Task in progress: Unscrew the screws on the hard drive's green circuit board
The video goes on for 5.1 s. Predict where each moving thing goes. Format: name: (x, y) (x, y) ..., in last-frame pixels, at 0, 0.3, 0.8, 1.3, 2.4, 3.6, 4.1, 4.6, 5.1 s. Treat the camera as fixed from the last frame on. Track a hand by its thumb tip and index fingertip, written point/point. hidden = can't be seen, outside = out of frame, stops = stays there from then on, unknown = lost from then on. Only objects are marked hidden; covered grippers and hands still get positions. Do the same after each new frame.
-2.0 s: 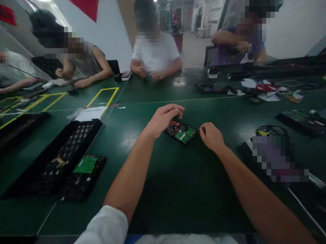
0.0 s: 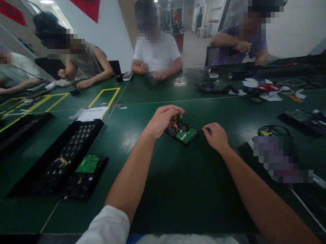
left hand: (179, 111)/(184, 113) (181, 110)/(183, 114) (182, 112)/(183, 110) (177, 109)/(182, 110) (180, 108)/(180, 111) (185, 111)/(187, 113) (186, 112)/(184, 114) (183, 112)/(186, 114) (186, 111)/(186, 115)
right hand: (204, 128)/(203, 129) (207, 126)/(206, 127) (205, 126)/(207, 128) (208, 123)/(208, 131) (204, 127)/(207, 129) (192, 133)/(194, 127) stops

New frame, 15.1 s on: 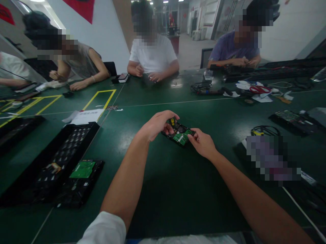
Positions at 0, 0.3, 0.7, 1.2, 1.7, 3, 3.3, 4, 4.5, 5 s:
right hand: (189, 135)/(190, 130) (189, 135)/(190, 130) (189, 135)/(190, 129) (189, 135)/(190, 129) (189, 135)/(190, 130) (181, 151)/(183, 135) (182, 147)/(185, 135) (182, 146)/(185, 134) stops

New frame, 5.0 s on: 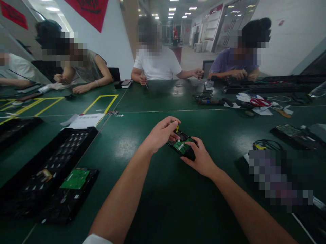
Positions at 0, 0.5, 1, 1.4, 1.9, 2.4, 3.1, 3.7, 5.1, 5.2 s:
small black and yellow screwdriver: (176, 128) (175, 128) (175, 127) (173, 127) (171, 125) (173, 127) (170, 126) (174, 126) (175, 130) (175, 130)
left hand: (178, 122)/(181, 123) (177, 121)/(179, 122) (175, 120)/(179, 119) (173, 121)/(179, 119) (180, 124)/(180, 121) (175, 122)/(178, 119) (177, 121)/(179, 121) (176, 122)/(178, 120) (170, 136)/(178, 122) (170, 136)/(178, 122)

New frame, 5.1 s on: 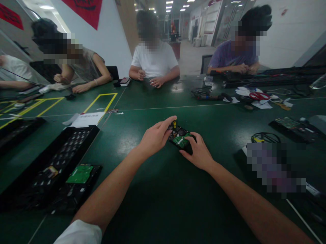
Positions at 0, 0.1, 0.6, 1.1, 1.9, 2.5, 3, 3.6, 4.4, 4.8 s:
left hand: (169, 131)/(176, 116) (169, 131)/(176, 117) (169, 131)/(176, 117) (168, 126)/(174, 117) (176, 122)/(176, 119) (177, 119)/(179, 117) (175, 118)/(178, 117) (177, 119)/(177, 118) (179, 121)/(177, 117) (173, 118)/(179, 115)

